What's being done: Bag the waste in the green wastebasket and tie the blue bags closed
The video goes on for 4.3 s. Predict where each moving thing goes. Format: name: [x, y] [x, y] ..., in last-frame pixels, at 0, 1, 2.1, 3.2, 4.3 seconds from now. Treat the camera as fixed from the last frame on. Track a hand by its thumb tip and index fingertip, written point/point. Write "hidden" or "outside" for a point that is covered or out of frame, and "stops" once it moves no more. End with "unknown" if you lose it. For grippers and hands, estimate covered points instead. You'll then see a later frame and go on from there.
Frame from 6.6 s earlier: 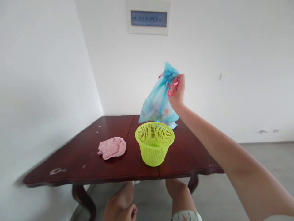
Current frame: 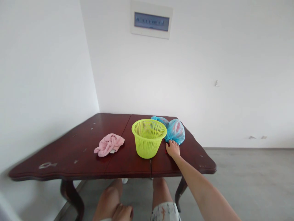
crumpled blue drawstring bag: [159, 120] [159, 120] [159, 120] [148, 121] [150, 120]
left hand: [129, 215]/[131, 217] [131, 211]/[133, 214] [150, 123]/[151, 123] [147, 115]/[147, 115] [146, 117]/[145, 117]
right hand: [167, 144]/[168, 143] [168, 148]/[168, 140] [173, 145]/[173, 145] [148, 114]/[148, 115] [151, 112]/[153, 111]

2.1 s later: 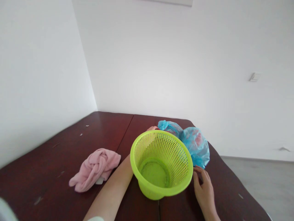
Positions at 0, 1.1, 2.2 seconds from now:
crumpled blue drawstring bag: [170, 128] [155, 128] [158, 127]
left hand: [158, 133]/[160, 133] [155, 121]/[155, 121] [153, 126]/[152, 125]
right hand: [194, 173]/[193, 171] [156, 121]/[157, 121] [161, 120]/[164, 117]

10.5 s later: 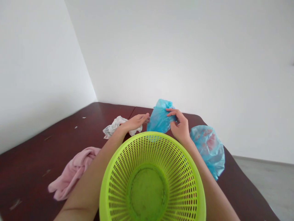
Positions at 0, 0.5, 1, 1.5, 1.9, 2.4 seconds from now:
crumpled blue drawstring bag: [161, 118] [151, 121] [149, 123] [157, 120] [152, 120] [152, 117]
left hand: [150, 114]/[151, 121] [150, 112]/[149, 111] [153, 113]/[153, 115] [141, 104]/[137, 104] [137, 102]/[133, 99] [138, 104]/[130, 90]
right hand: [172, 123]/[168, 118] [164, 123]/[163, 119] [161, 122]/[161, 122] [198, 114]/[195, 117] [189, 112]/[193, 107] [169, 121]/[166, 120]

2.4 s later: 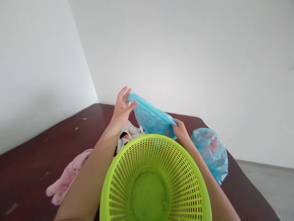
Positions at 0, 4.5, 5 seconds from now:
filled blue drawstring bag: [211, 153] [211, 153] [220, 167]
crumpled blue drawstring bag: [154, 120] outside outside
right hand: [171, 124]/[168, 122] [205, 170]/[199, 165] [240, 175]/[242, 184]

